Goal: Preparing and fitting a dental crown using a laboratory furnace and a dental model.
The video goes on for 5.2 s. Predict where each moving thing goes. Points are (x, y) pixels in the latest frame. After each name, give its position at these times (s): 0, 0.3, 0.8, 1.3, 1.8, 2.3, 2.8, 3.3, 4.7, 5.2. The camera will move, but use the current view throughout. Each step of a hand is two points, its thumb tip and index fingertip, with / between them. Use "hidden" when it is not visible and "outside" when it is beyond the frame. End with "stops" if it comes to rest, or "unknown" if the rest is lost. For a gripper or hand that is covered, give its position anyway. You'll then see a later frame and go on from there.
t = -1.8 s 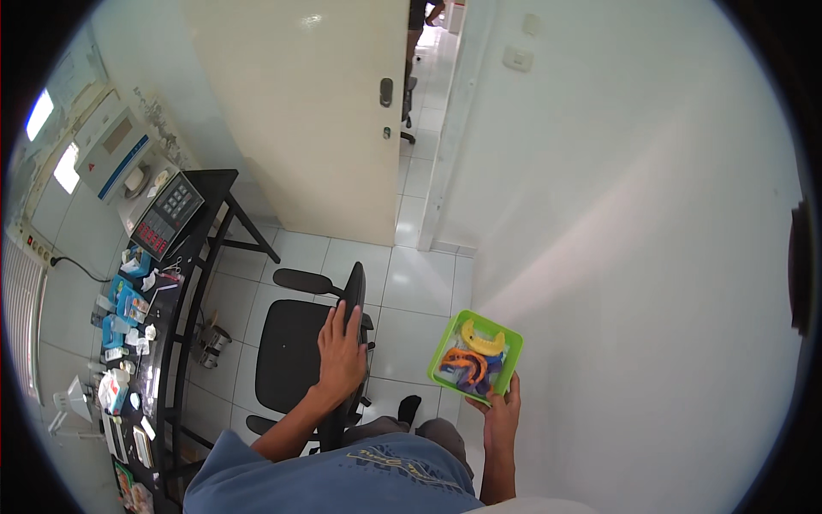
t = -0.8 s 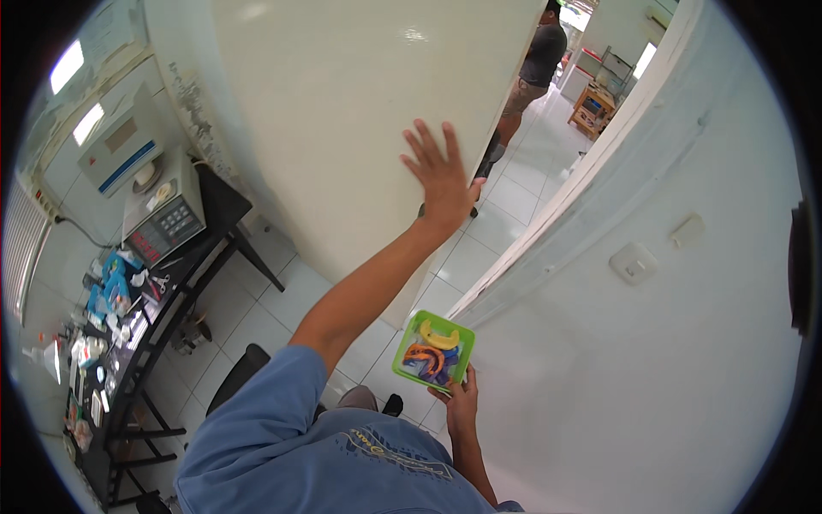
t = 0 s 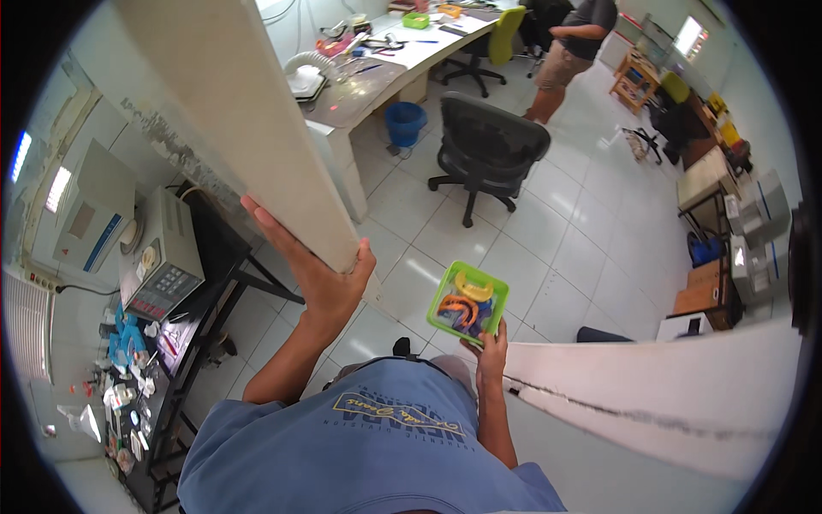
green plastic tray with dental models: (467, 303) (434, 186) (396, 72) (393, 54) (382, 51) (358, 45) (358, 45) hidden hidden hidden
cream door with metal handle: (250, 141) (157, 249) (213, 380) (226, 405) (188, 236) (189, 246) (147, 245) (218, 165) (255, 147) (279, 148)
left hand: (361, 243)/(260, 208) (339, 248)/(329, 241) (315, 370)/(285, 348) (303, 318)/(293, 338) (298, 221)/(283, 247) (318, 234)/(305, 244) (327, 237)/(312, 241) (251, 319)/(227, 298) (393, 280)/(352, 249) (363, 365)/(350, 348)
right hand: (483, 331)/(491, 310) (467, 254)/(463, 245) (423, 125)/(421, 124) (388, 83)/(380, 79) (367, 196)/(365, 201) (414, 252)/(417, 253) (445, 267)/(445, 266) (393, 282)/(386, 279) (397, 261)/(401, 245) (387, 271)/(394, 261)

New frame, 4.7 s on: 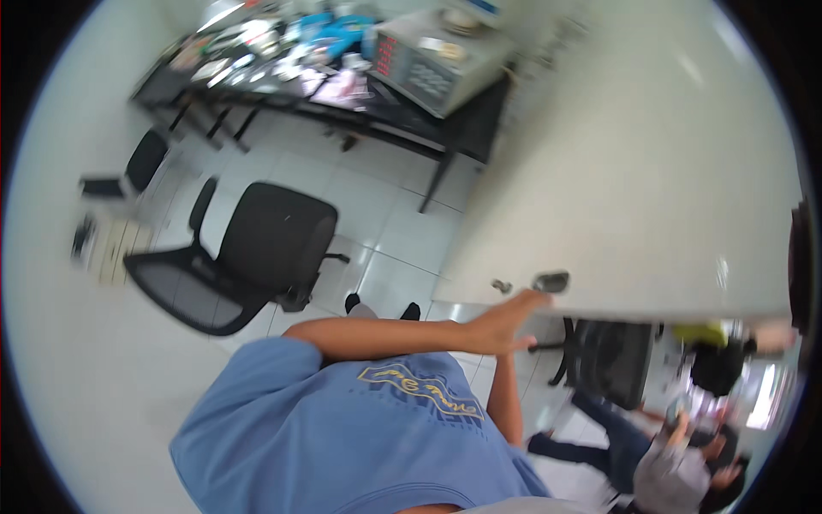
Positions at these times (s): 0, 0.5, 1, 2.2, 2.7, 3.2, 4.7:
black mesh-back office chair with armrests: (244, 257) (244, 257) (220, 239) (232, 236) (214, 221) (207, 204) (212, 140)
cream door with metal handle: (629, 193) (591, 175) (599, 225) outside stops
left hand: (529, 338)/(548, 295) (412, 313)/(420, 292) (326, 252)/(323, 248) (321, 259)/(321, 262) (279, 223)/(279, 229) (254, 204)/(255, 206) (287, 91)/(279, 86)
right hand: (506, 306)/(519, 303) (496, 300)/(504, 302) (491, 344)/(504, 341) (375, 131)/(374, 134) (314, 91)/(315, 86) (312, 87)/(316, 89) (303, 93)/(304, 91)

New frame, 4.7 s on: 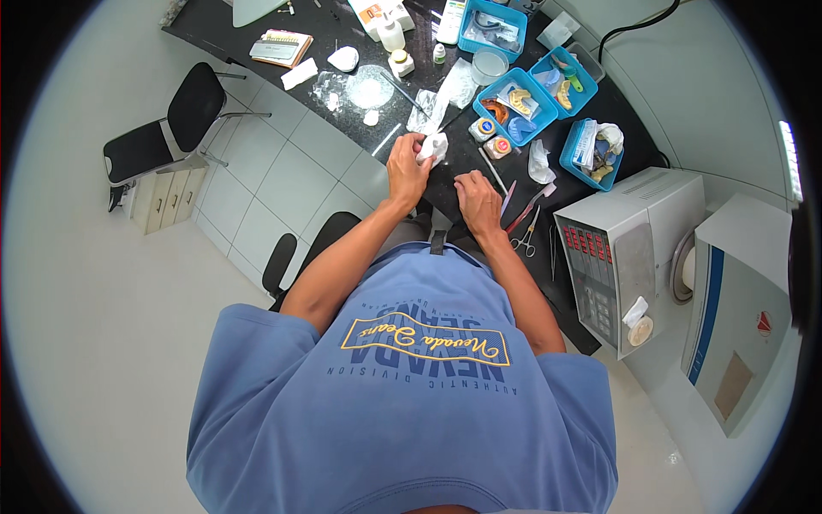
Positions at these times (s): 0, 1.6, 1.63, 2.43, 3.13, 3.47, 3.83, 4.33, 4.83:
cream door with metal handle: (655, 463) (655, 463) (655, 463) (655, 463) (655, 463) (655, 463) (655, 463) outside outside
crumpled white tissue: (433, 148) (443, 169) (443, 168) (461, 157) (548, 259) (557, 346) (538, 412) (502, 442) (463, 467)
small dental crowns: hidden (445, 175) (446, 174) (467, 156) (547, 257) hidden hidden hidden (464, 464)
left hand: (432, 155)/(421, 139) (442, 172)/(443, 162) (444, 170)/(447, 162) (463, 164)/(475, 149) (539, 244)/(547, 233) (553, 320)/(553, 312) (543, 392)/(539, 386) (506, 432)/(499, 427) (470, 454)/(464, 450)
right hand: (456, 182)/(459, 177) (453, 170)/(454, 165) (451, 171)/(452, 165) (476, 170)/(478, 152) (550, 301)/(537, 295) (537, 382)/(532, 375) (470, 505)/outside (468, 501)/(462, 501) (477, 490)/(484, 494)

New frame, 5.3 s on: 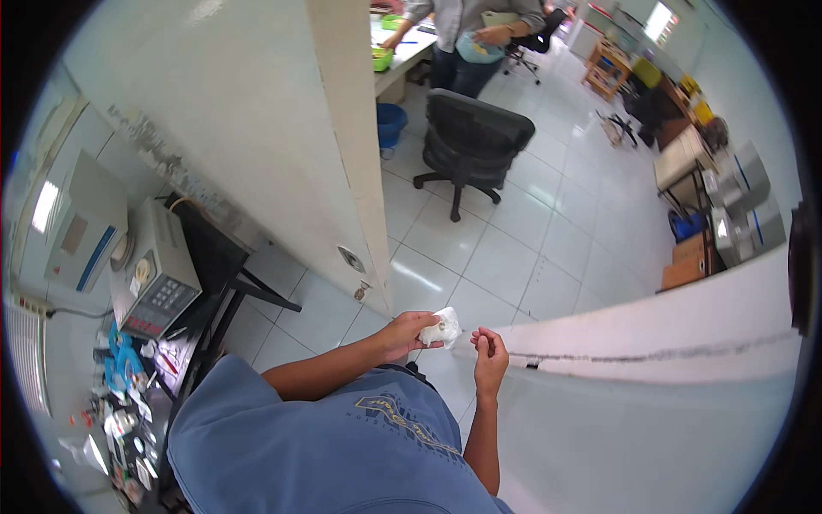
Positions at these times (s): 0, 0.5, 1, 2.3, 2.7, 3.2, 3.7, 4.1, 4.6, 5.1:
crumpled white tissue: (442, 328) (455, 269) (443, 227) (364, 104) (368, 83) (395, 73) (391, 61) hidden hidden hidden
small dental crowns: (441, 326) (453, 268) (440, 228) hidden hidden hidden hidden hidden hidden hidden
left hand: (436, 311)/(447, 317) (446, 258)/(456, 261) (429, 224)/(438, 224) (354, 101)/(361, 101) (332, 111)/(337, 118) (327, 178)/(333, 182) (357, 228)/(358, 235) (353, 227)/(356, 229) (414, 280)/(413, 284) (462, 288)/(459, 293)
right hand: (482, 333)/(480, 326) (479, 216)/(473, 216) (452, 211)/(447, 215) (361, 100)/(359, 104) (367, 78)/(366, 82) (393, 66)/(396, 68) (406, 73)/(405, 69) (383, 131)/(381, 135) (405, 178)/(405, 181) (430, 202)/(428, 205)

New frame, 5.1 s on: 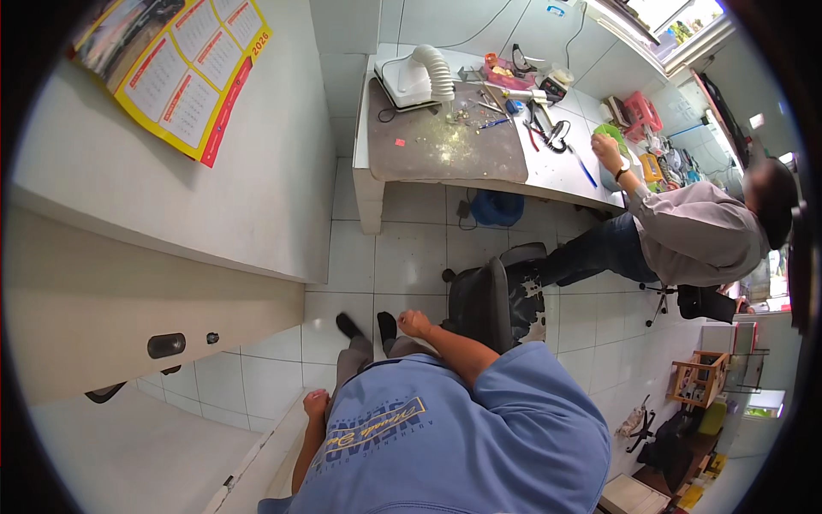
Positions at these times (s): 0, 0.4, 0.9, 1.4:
left hand: (326, 389)/(323, 387) (311, 387)/(315, 391) (294, 403)/(295, 400) (277, 388)/(280, 391)
right hand: (399, 317)/(398, 316) (414, 332)/(413, 331) (375, 347)/(376, 346) (361, 327)/(366, 324)

